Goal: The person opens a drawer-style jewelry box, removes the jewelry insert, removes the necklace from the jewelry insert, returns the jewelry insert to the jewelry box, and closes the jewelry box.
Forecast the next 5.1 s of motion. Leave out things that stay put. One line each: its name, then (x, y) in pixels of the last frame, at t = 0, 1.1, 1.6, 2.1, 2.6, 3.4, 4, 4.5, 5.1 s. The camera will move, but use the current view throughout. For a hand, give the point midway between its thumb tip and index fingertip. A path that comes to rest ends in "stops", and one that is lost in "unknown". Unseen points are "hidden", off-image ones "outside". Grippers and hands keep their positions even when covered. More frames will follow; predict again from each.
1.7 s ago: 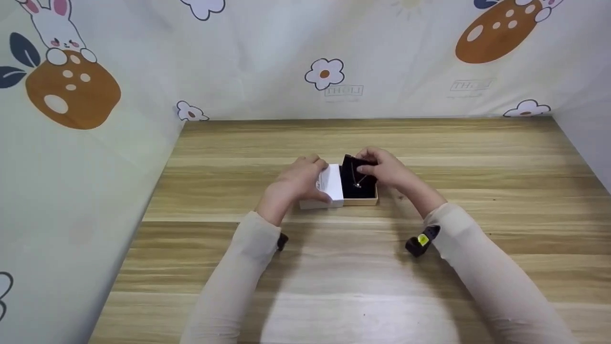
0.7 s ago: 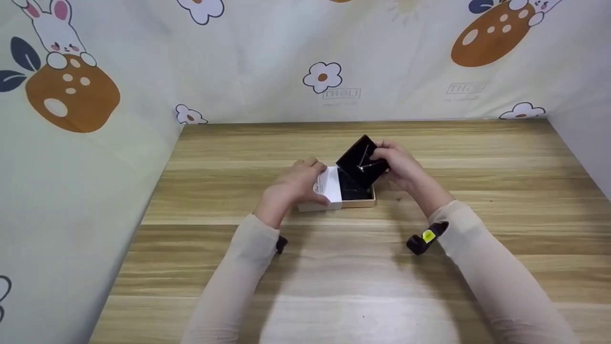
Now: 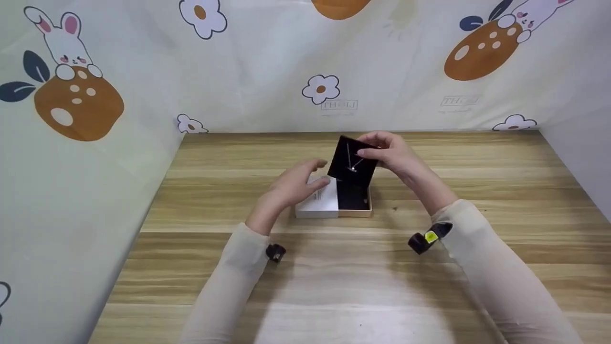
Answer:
black foam jewelry insert: (353, 161) (341, 151) (341, 151) (338, 152) (332, 152) (331, 148) (332, 151) (332, 163) (340, 171)
silver pendant necklace: (352, 167) (346, 159) (345, 162) (343, 163) (339, 166) (341, 167) (343, 167) (344, 154) (348, 147)
right hand: (354, 150) (349, 158) (345, 165) (345, 164) (341, 167) (337, 166) (337, 166) (338, 153) (339, 145)

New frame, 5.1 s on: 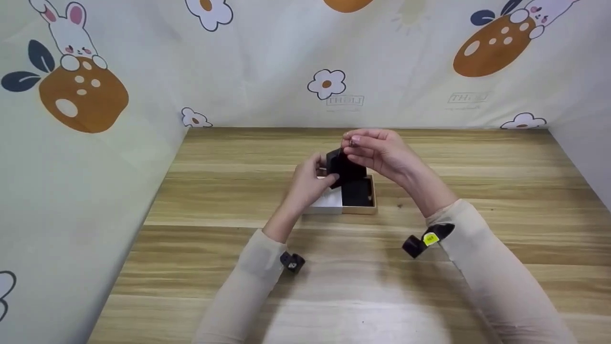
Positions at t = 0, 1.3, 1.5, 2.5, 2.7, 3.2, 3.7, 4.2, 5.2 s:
black foam jewelry insert: (345, 167) (358, 177) (360, 178) (358, 180) (358, 183) (363, 189) (362, 191) (360, 187) (355, 180)
silver pendant necklace: (353, 143) (363, 131) (369, 127) (399, 110) (405, 105) (427, 96) (432, 95) (443, 97) (460, 110)
left hand: (331, 175) (337, 186) (338, 186) (336, 190) (336, 190) (343, 191) (341, 192) (340, 189) (334, 183)
right hand: (345, 141) (357, 127) (363, 123) (395, 106) (401, 101) (423, 91) (429, 90) (441, 92) (455, 105)

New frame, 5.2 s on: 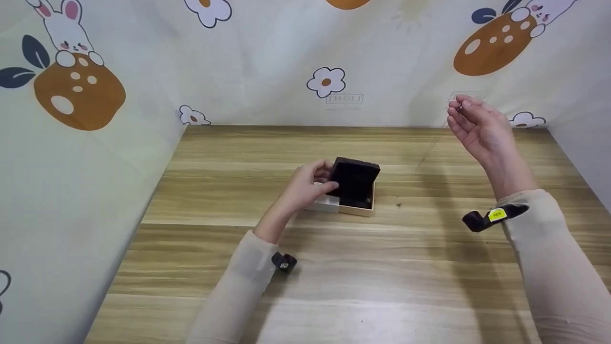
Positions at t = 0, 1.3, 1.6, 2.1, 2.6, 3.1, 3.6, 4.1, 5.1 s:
silver pendant necklace: (460, 109) (450, 162) (451, 167) (453, 172) stops
right hand: (455, 104) (459, 151) (455, 165) (454, 184) (462, 180) (445, 171) (425, 168) (410, 170) (379, 182)

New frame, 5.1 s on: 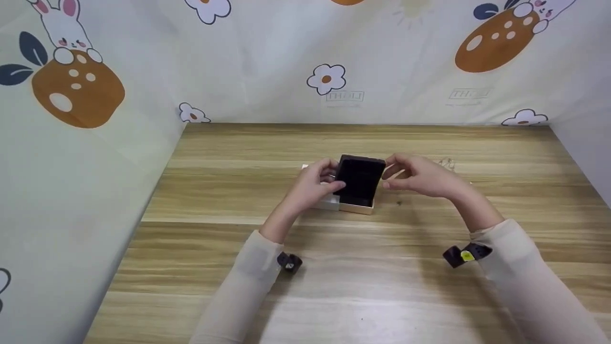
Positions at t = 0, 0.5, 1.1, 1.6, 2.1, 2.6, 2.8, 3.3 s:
black foam jewelry insert: (360, 177) (360, 176) (368, 181) (360, 187) (356, 188) stops
left hand: (340, 181) (339, 177) (329, 188) stops
right hand: (380, 180) (371, 176) (377, 173) (369, 180) (360, 188) (346, 191) (348, 190) (362, 175)

